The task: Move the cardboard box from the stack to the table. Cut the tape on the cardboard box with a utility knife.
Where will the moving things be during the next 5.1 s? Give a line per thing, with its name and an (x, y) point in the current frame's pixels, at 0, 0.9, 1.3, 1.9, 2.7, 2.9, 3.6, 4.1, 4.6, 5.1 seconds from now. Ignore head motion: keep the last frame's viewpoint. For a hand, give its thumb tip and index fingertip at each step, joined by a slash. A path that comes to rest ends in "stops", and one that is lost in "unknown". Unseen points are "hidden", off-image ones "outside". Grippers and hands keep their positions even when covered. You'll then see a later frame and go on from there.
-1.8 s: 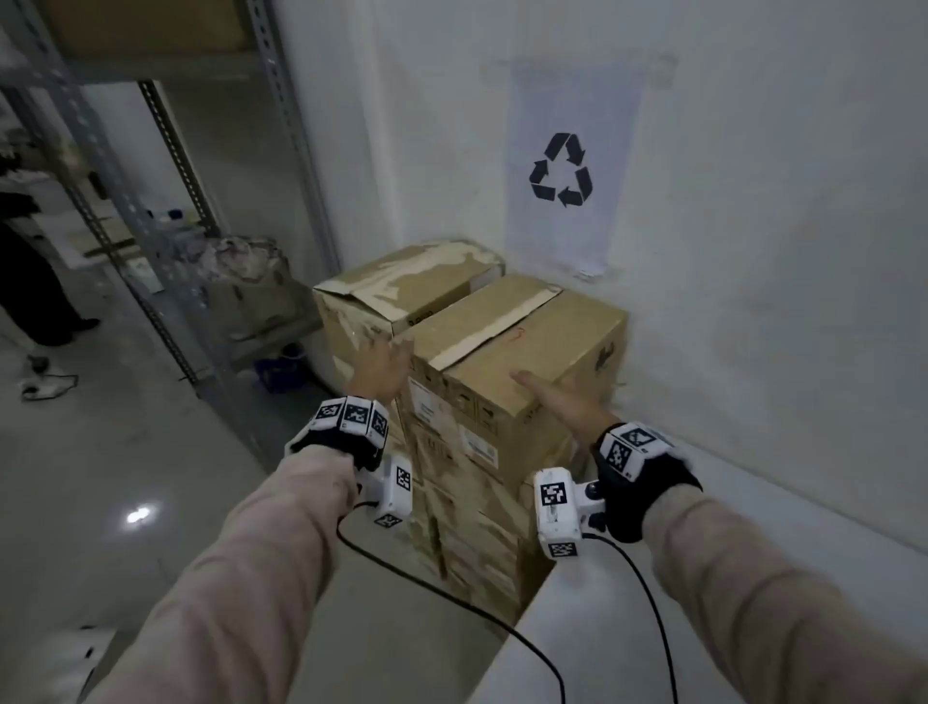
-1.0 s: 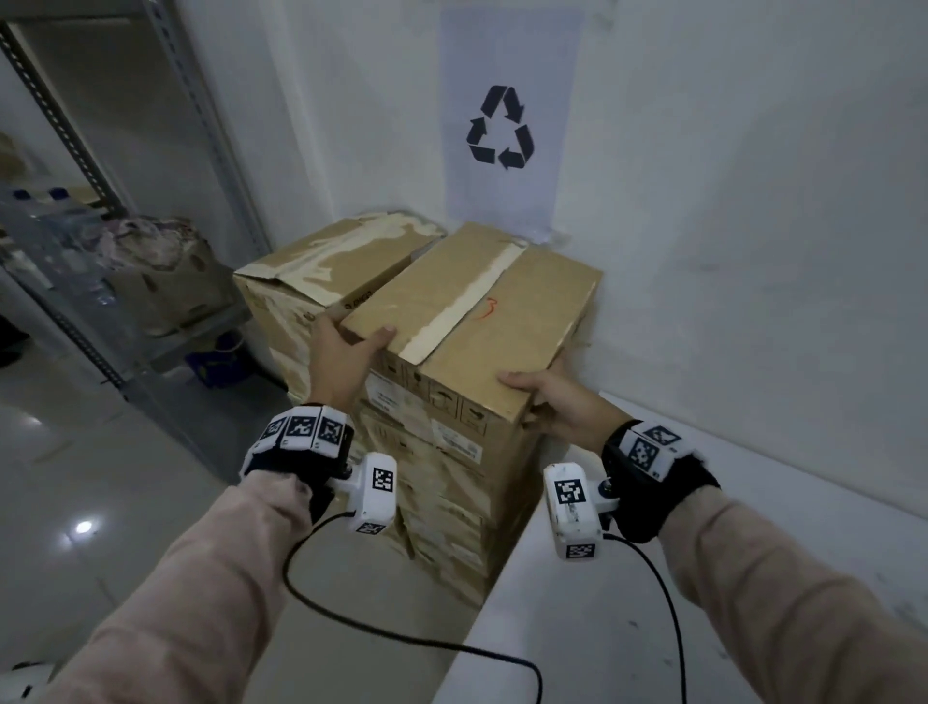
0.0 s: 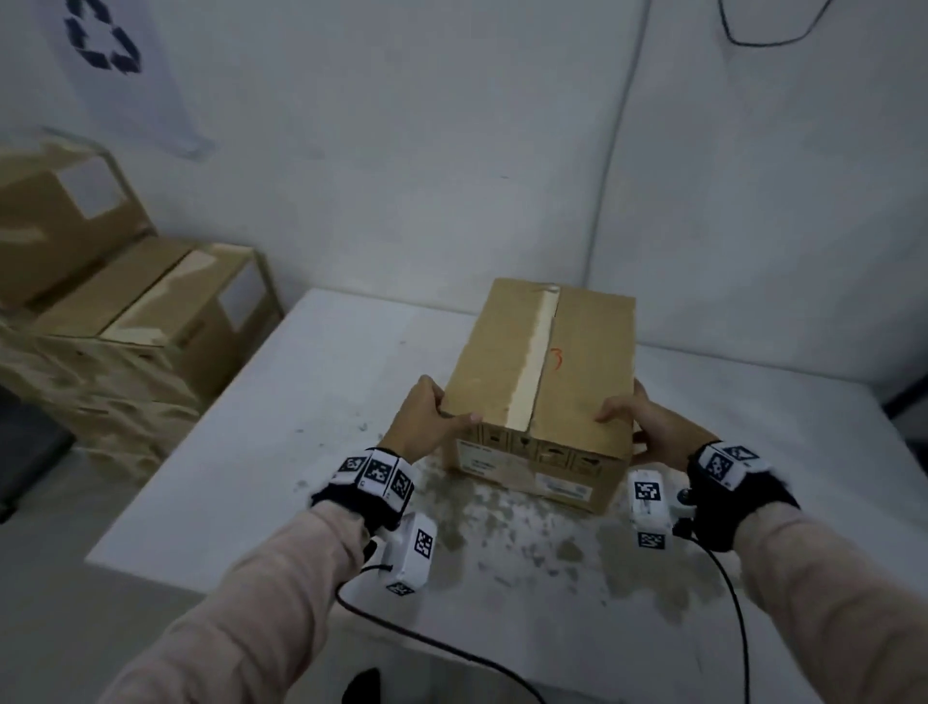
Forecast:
brown cardboard box marked with a red 3: (544, 389) (558, 371) (579, 388) (581, 407) (570, 436) (573, 439) (575, 437) (570, 435) (549, 429) (540, 422)
blue utility knife: hidden hidden hidden hidden (742, 514) (742, 514) (733, 476) (648, 313) (585, 336) (577, 330)
left hand: (480, 412)/(442, 403) (479, 387)/(472, 357) (525, 348)/(539, 365) (532, 376)/(514, 386) (518, 431)/(483, 414) (523, 435)/(487, 418) (523, 438)/(484, 416) (524, 373)/(512, 337) (524, 386)/(527, 351) (530, 375)/(536, 348)
right hand: (592, 416)/(605, 386) (643, 387)/(669, 392) (636, 345)/(637, 329) (649, 411)/(675, 430) (742, 545)/(762, 559) (745, 543)/(768, 545) (735, 507)/(741, 507) (667, 315)/(651, 330) (584, 338)/(594, 343) (580, 337)/(586, 339)

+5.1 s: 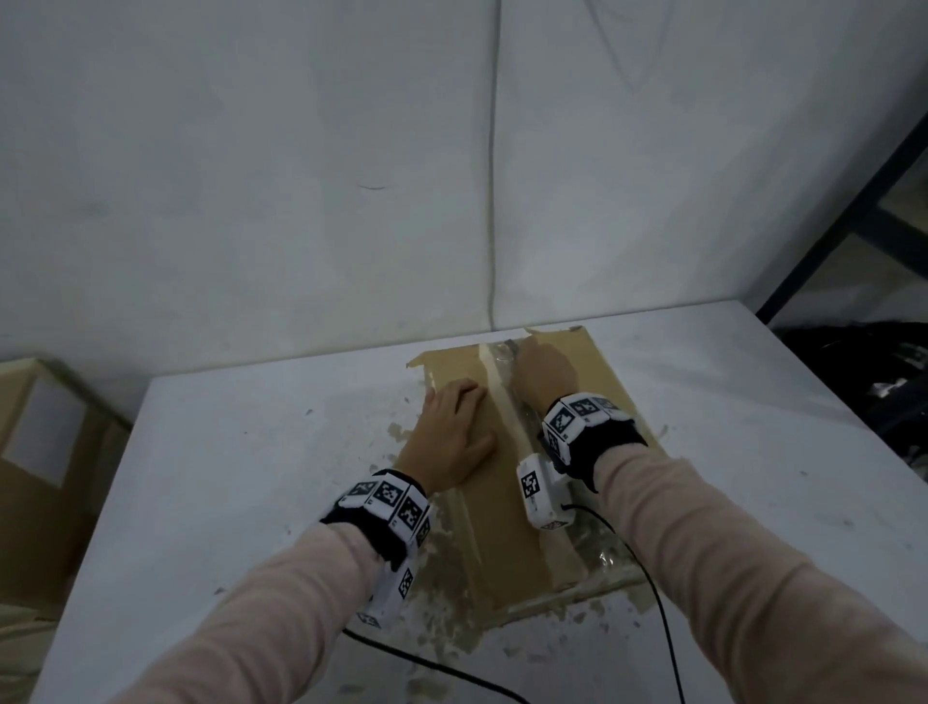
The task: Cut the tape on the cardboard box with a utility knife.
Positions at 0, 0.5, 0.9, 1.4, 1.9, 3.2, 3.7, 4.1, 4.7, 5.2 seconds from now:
brown cardboard box marked with a red 3: (519, 472) (519, 471) (520, 471) (524, 473) (525, 472) (560, 488) (594, 517) (586, 509) (584, 505) (593, 513)
blue utility knife: (516, 348) (516, 352) (515, 355) (529, 383) (530, 388) (580, 485) (610, 525) (608, 521) (609, 527) (648, 575)
left hand: (496, 431)/(483, 387) (495, 431)/(484, 387) (495, 430)/(485, 386) (495, 433)/(484, 389) (494, 431)/(482, 390) (559, 520)/(539, 478) (610, 590)/(559, 520) (596, 570)/(558, 541) (626, 598)/(546, 546) (622, 590)/(562, 510)
right hand: (524, 358)/(528, 354) (525, 367)/(531, 368) (520, 369)/(527, 360) (534, 402)/(540, 395) (533, 400)/(542, 394) (583, 491)/(584, 482) (619, 555)/(617, 514) (614, 550)/(615, 511) (607, 543)/(609, 519) (638, 584)/(662, 585)

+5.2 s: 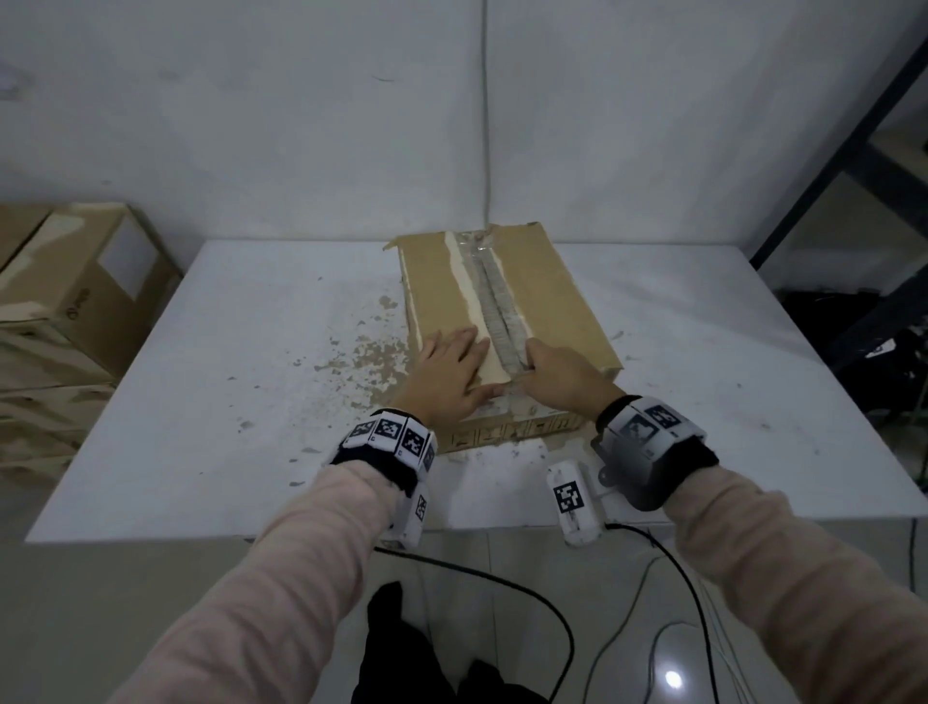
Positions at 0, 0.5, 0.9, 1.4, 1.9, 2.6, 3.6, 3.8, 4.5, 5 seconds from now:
blue utility knife: (525, 367) (546, 369) (548, 372) (529, 381) (519, 371) (543, 376) (610, 390) (599, 428) stops
left hand: (506, 380)/(483, 336) (499, 374)/(483, 326) (489, 371)/(476, 370) (485, 360)/(467, 362) (467, 382)/(461, 379) (488, 356)/(474, 361) (470, 367)/(461, 362) (468, 366)/(461, 359) (458, 375)/(460, 359) (451, 369)/(456, 355)
right hand: (516, 372)/(531, 371) (542, 373)/(548, 373) (546, 359)/(565, 390) (521, 376)/(531, 381) (515, 367)/(524, 379) (544, 373)/(552, 391) (610, 396)/(611, 403) (588, 401)/(594, 390) (489, 337)/(530, 301) (542, 280)/(553, 302)

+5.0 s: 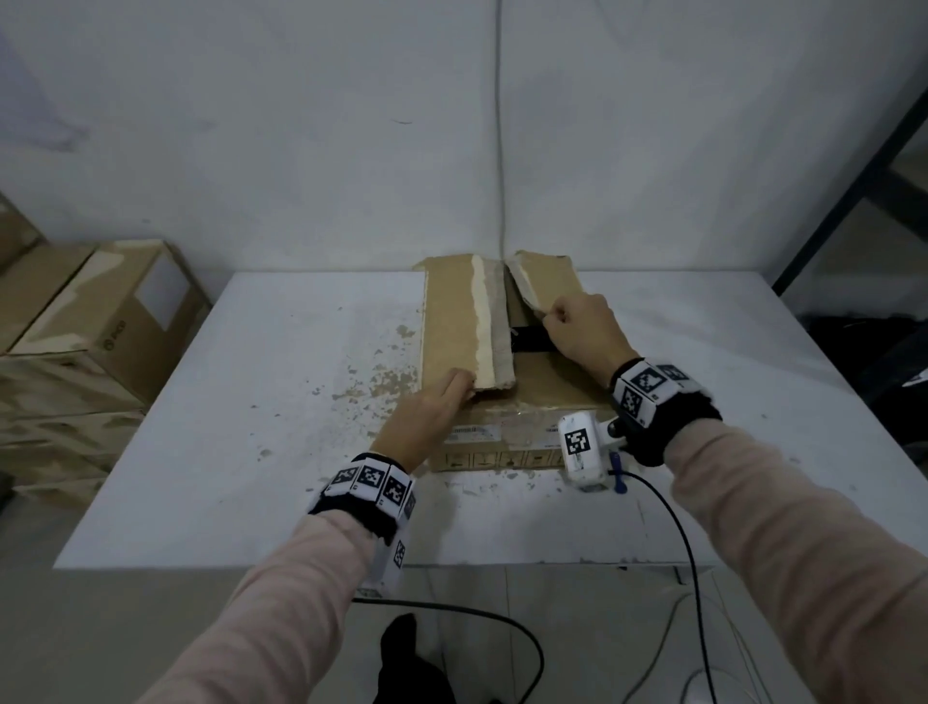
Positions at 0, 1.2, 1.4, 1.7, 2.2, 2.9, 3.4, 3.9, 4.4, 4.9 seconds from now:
brown cardboard box marked with a red 3: (508, 360) (444, 339) (449, 320) (434, 329) (436, 337) (429, 351) stops
blue utility knife: (618, 470) (618, 470) (618, 470) (618, 470) (618, 467) (558, 350) (473, 396) (470, 399) (477, 386) (483, 377)
left hand: (465, 401)/(469, 388) (444, 408)/(450, 358) (365, 352)/(385, 324) (456, 363)/(444, 337) (462, 410)/(440, 382) (414, 412)/(415, 398) (422, 409)/(415, 393) (418, 405)/(413, 405) stops
right hand: (556, 314)/(566, 335) (516, 309)/(556, 284) (494, 329)/(540, 314) (527, 333)/(531, 363) (593, 454)/(619, 451) (556, 346)/(559, 356) (479, 394)/(488, 408) (471, 394)/(484, 404) (494, 386)/(505, 405) (487, 374)/(503, 389)

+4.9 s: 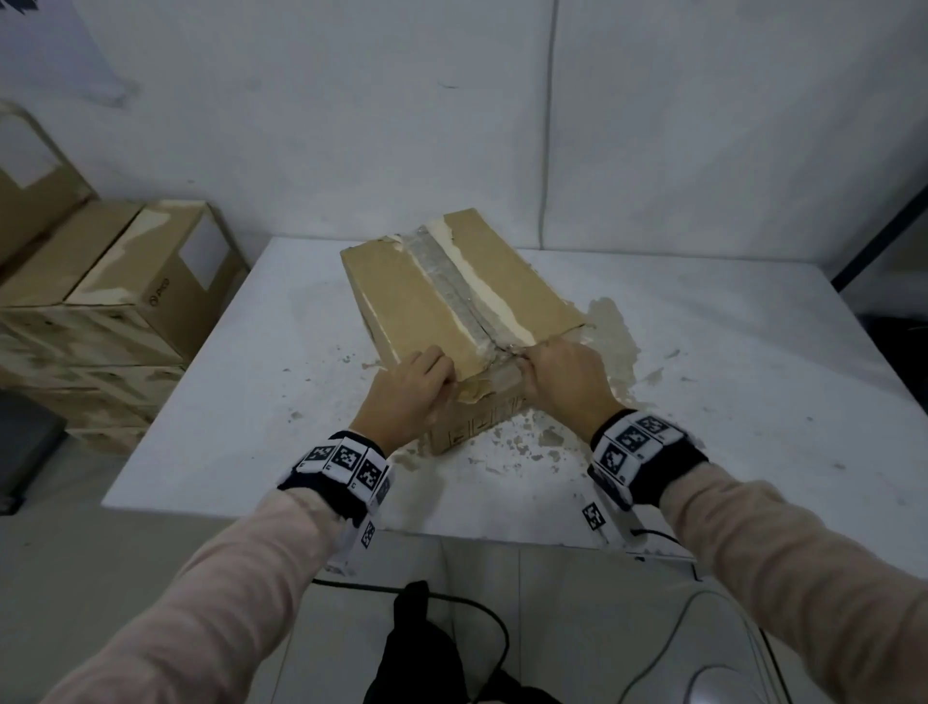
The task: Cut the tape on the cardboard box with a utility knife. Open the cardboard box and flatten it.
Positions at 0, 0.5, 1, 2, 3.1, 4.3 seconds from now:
brown cardboard box marked with a red 3: (460, 322) (461, 321) (460, 319) (449, 316) (475, 324) (449, 338)
blue utility knife: (518, 354) (528, 356) (584, 348) (608, 452) stops
left hand: (451, 381)/(442, 385) (466, 385)/(466, 370) (449, 379)/(456, 365) (453, 376)/(461, 362) (407, 310)/(383, 297) (372, 366)/(371, 359)
right hand: (520, 352)/(536, 369) (532, 361)/(545, 366) (581, 343)/(595, 357) (489, 336)/(502, 316) (524, 349)/(538, 359) (480, 354)/(481, 347)

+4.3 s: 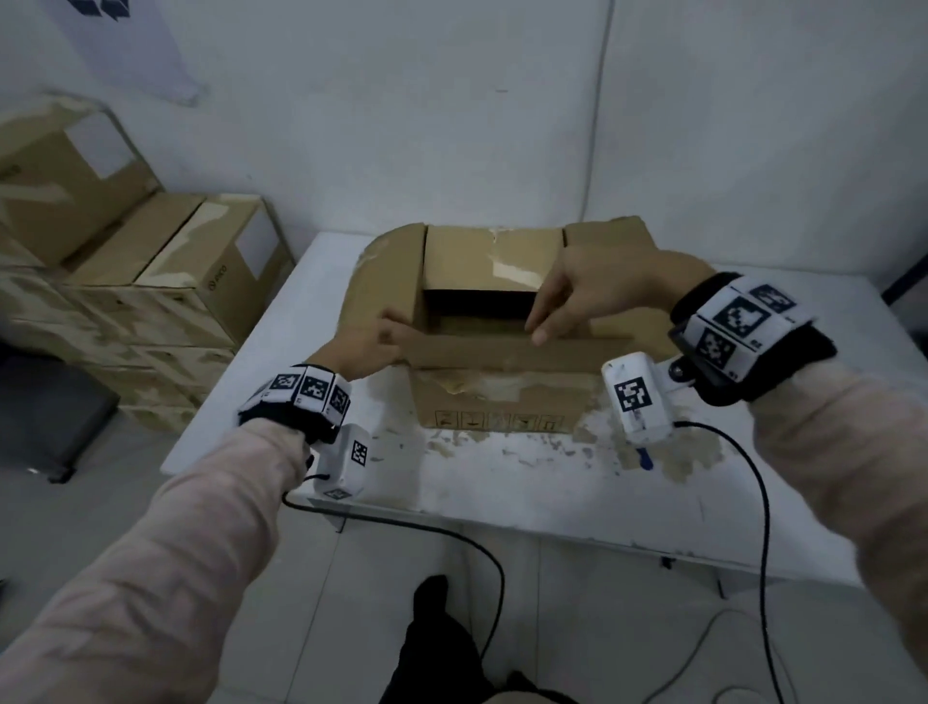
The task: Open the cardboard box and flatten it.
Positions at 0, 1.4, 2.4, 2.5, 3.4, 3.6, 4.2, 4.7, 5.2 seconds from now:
brown cardboard box marked with a red 3: (496, 327) (496, 320) (499, 320) (501, 317) (532, 285) (506, 289) (502, 276) (492, 280) (493, 287)
left hand: (418, 352)/(417, 346) (418, 319)/(428, 283) (418, 308)/(431, 278) (430, 295)/(435, 268) (491, 316)/(488, 241) (456, 301)/(453, 241) (427, 245)/(407, 198) (492, 229)/(461, 173) (489, 246)/(488, 211)
right hand: (530, 339)/(529, 335) (472, 197)/(471, 183) (609, 244)/(654, 209) (625, 269)/(664, 251) (561, 140)/(567, 153) (589, 191)/(594, 209) (587, 238)/(583, 233) (547, 213)/(541, 214) (571, 299)/(550, 289)

